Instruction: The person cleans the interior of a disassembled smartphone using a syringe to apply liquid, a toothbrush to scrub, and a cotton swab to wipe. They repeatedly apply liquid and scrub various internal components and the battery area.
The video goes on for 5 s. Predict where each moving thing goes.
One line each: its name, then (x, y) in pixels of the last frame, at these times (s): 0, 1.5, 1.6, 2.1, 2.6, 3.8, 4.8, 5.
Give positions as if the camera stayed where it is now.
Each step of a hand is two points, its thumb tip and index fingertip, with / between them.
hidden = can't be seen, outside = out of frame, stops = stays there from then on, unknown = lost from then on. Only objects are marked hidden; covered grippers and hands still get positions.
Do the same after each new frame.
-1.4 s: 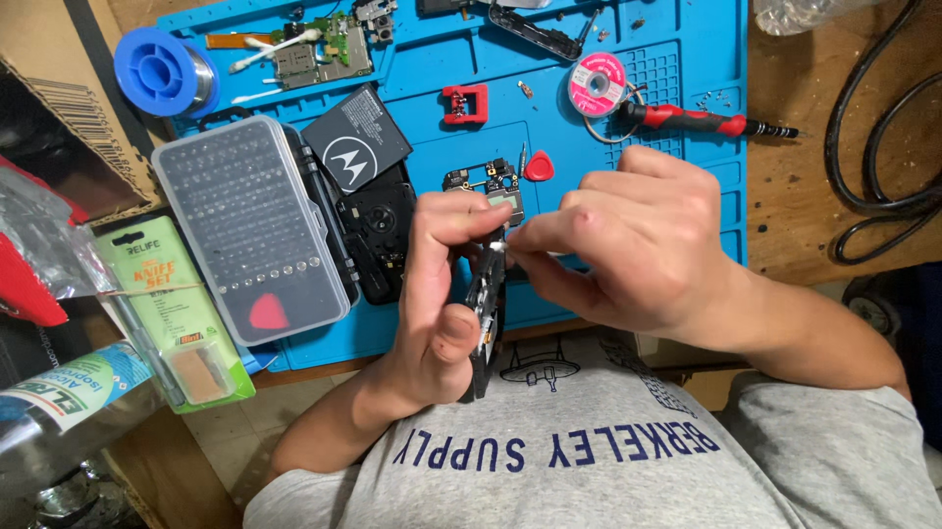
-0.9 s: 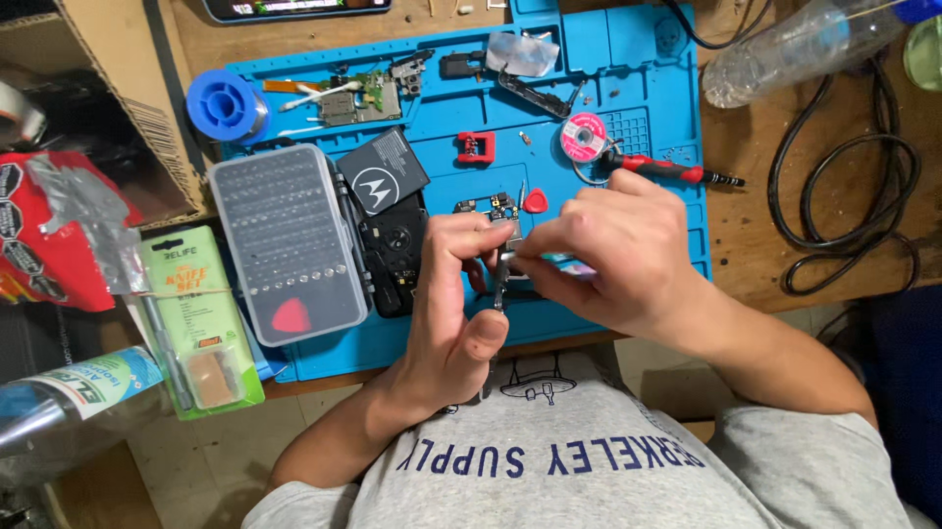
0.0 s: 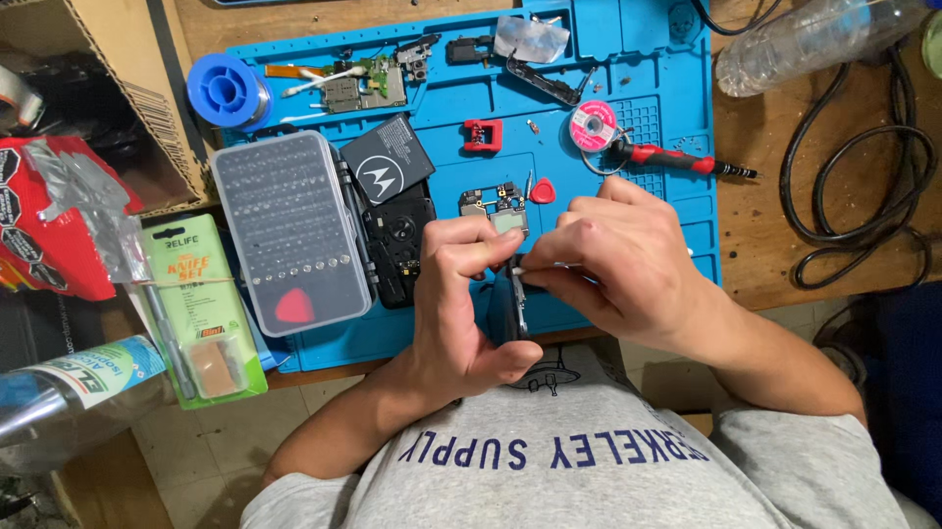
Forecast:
disassembled smartphone frame: (511, 306) (526, 300) (525, 304) (513, 298) (557, 290) (550, 301) (481, 293) (482, 300)
white cotton swab: (545, 272) (575, 265) (570, 266) (559, 273) (608, 257) (613, 275) (685, 191) (631, 214)
left hand: (532, 366)/(512, 246) (571, 378)/(519, 254) (571, 379)/(518, 257) (567, 368)/(490, 252) (604, 327)/(569, 231) (560, 354)/(565, 242) (426, 250)/(553, 225) (407, 237)/(538, 216)
right hand: (526, 272)/(536, 266) (555, 278)/(558, 279) (552, 274)/(554, 278) (564, 261)/(563, 289) (617, 249)/(606, 272) (598, 280)/(609, 274) (675, 196)/(705, 188) (620, 222)/(652, 207)

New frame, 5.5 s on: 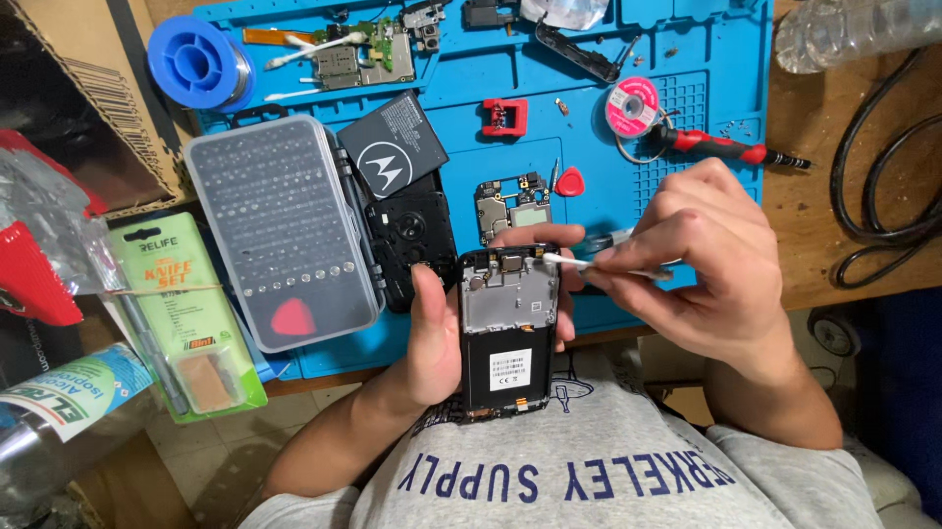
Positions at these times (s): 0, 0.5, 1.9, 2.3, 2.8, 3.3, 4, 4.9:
disassembled smartphone frame: (508, 332) (511, 334) (517, 344) (517, 343) (515, 345) (526, 354) (514, 346) (520, 344)
white cotton swab: (606, 266) (593, 272) (563, 272) (557, 271) (576, 288) (579, 277) (582, 288) (577, 269)
left hand: (413, 281)/(575, 241) (424, 297)/(576, 242) (466, 345)/(568, 236) (466, 342)/(574, 238) (460, 330)/(574, 246) (481, 317)/(588, 286) (452, 287)/(580, 261) (449, 289)/(572, 343)
right hand: (584, 276)/(610, 265) (570, 274)/(597, 271) (544, 292)/(610, 278) (542, 269)/(588, 269) (548, 292)/(561, 276) (554, 289)/(567, 286) (552, 296)/(562, 277) (536, 278)/(541, 254)

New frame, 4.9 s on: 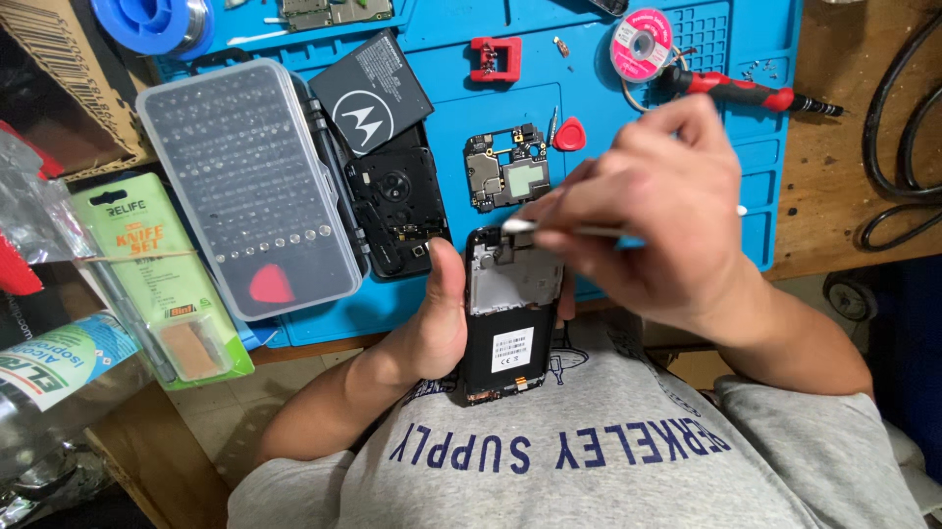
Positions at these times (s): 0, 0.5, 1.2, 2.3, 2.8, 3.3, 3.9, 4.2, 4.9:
disassembled smartphone frame: (509, 312) (521, 309) (528, 307) (480, 271) (458, 262) (454, 263) (447, 268) (453, 273) (445, 269)
white cotton swab: (571, 229) (623, 229) (619, 226) (623, 241) (589, 347) (557, 338) (583, 332) (608, 322) (575, 340)
left hand: (430, 252)/(566, 310) (432, 257)/(572, 223) (430, 254)/(573, 230) (375, 196)/(509, 153) (352, 196)/(473, 143) (353, 199)/(471, 145) (335, 225)/(446, 149) (335, 249)/(444, 165) (323, 235)/(442, 152)
right hand: (525, 240)/(532, 213) (605, 240)/(615, 229) (599, 234)/(612, 225) (644, 246)/(636, 233) (571, 359)/(582, 341) (544, 349)/(565, 340) (558, 345)/(590, 330) (582, 331)/(613, 327) (577, 354)/(587, 339)

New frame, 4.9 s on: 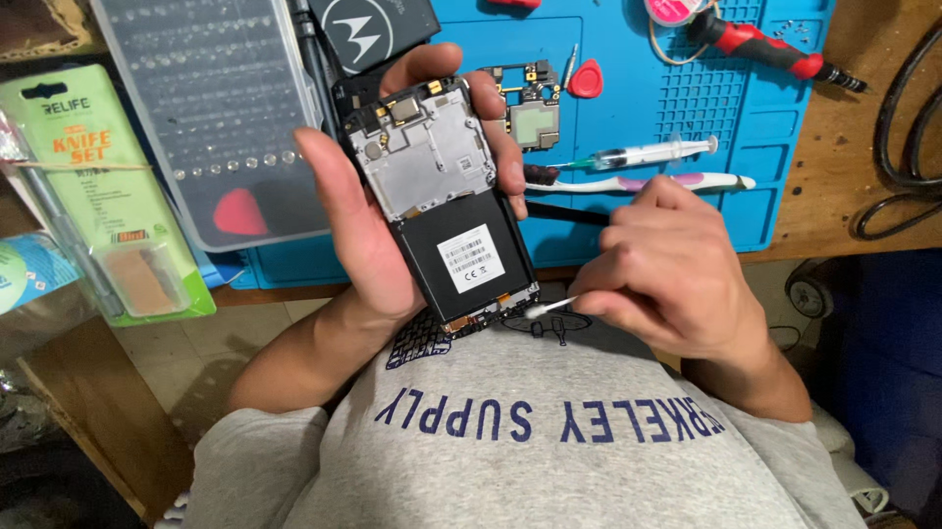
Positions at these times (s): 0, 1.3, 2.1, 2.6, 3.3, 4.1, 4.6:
disassembled smartphone frame: (445, 206) (418, 205) (432, 198) (433, 209) (424, 207) (429, 205) (439, 208)
white cotton swab: (574, 300) (557, 308) (610, 213) (607, 199) stops
clear syringe with green needle hub: (651, 153) (651, 153) (651, 153) (686, 155) (630, 307) (677, 278) (685, 125)
left hand: (305, 147)/(453, 67) (272, 173)/(408, 72) (288, 170)/(416, 73) (299, 162)/(440, 81) (290, 160)/(434, 70) (291, 157)/(439, 68) (281, 166)/(448, 68)
right hand: (577, 314)/(586, 301) (548, 313)/(570, 313) (617, 233)/(630, 201) (672, 162)/(697, 146) (646, 333)/(662, 322) (695, 289)/(706, 283) (634, 198)/(671, 172)

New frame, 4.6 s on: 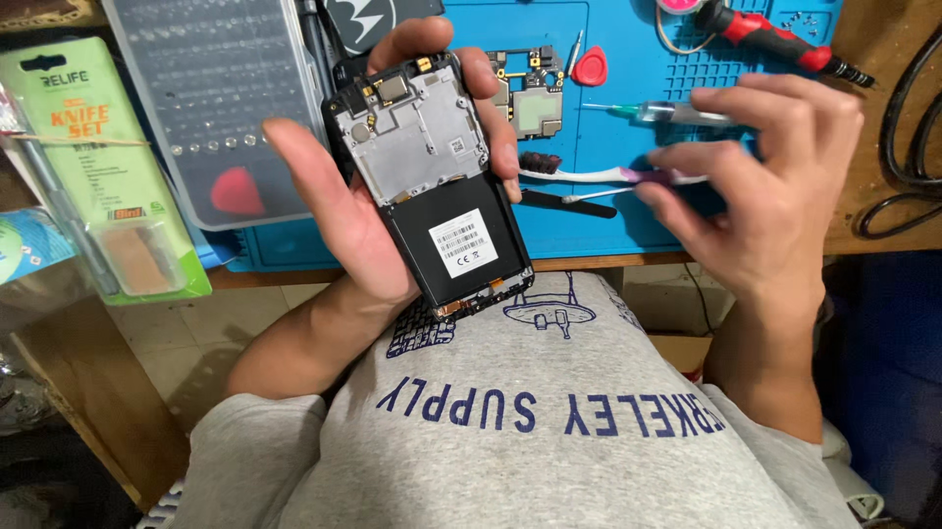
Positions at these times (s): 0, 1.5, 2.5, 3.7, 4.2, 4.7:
disassembled smartphone frame: (433, 188) (392, 188) (396, 182) (405, 181) (400, 179) (413, 173)
white and purple toothbrush: (642, 175) (615, 270) (625, 265) (614, 264) (638, 266) (634, 260)
left hand: (273, 139)/(445, 45) (259, 171)/(365, 71) (246, 189)/(360, 70) (255, 174)/(367, 61) (253, 164)/(359, 58) (275, 159)/(375, 54)
right hand: (631, 187)/(670, 162) (623, 287)/(638, 275) (627, 277)/(628, 252) (612, 276)/(622, 268) (643, 273)/(639, 261) (633, 269)/(647, 265)

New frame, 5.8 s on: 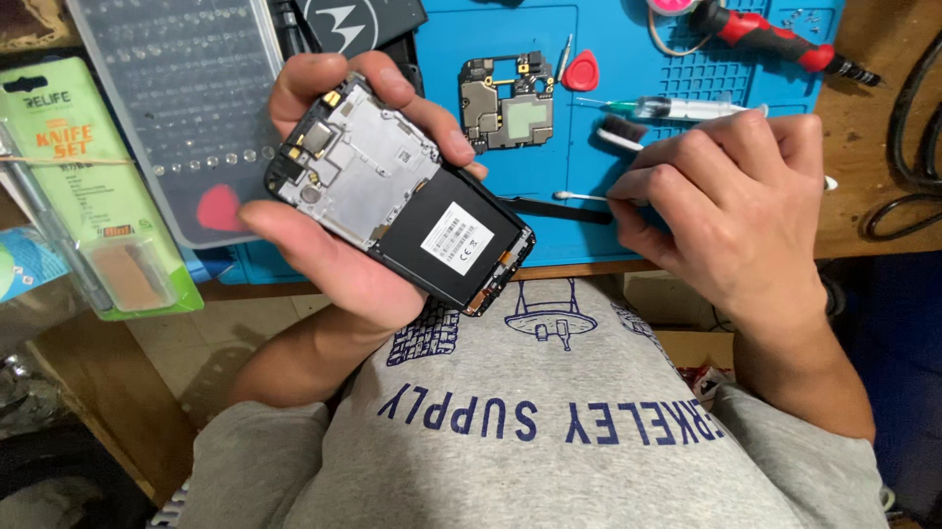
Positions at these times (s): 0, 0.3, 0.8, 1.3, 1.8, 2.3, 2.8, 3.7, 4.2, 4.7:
disassembled smartphone frame: (400, 197) (402, 194) (380, 201) (356, 197) (351, 212) (356, 213) (358, 208) (347, 223) (351, 224) (354, 231)
white cotton swab: (601, 198) (597, 196) (595, 268) (543, 272) (543, 267) (548, 264) (536, 267) (531, 252) (523, 258) (523, 261)
left hand: (253, 222)/(347, 86) (220, 214)/(345, 60) (198, 293)/(263, 86) (175, 284)/(234, 82) (194, 329)/(222, 115) (201, 333)/(235, 123) (199, 312)/(243, 118) (261, 346)/(223, 153) (324, 297)/(233, 160) (227, 362)/(232, 168)
right hand: (628, 168)/(639, 192) (613, 162)/(654, 207) (592, 290)/(604, 306) (536, 283)/(550, 266) (542, 267)/(555, 269) (516, 273)/(532, 258) (508, 275)/(536, 269) (515, 261)/(532, 263) (515, 267)/(541, 276) (517, 267)/(543, 277)

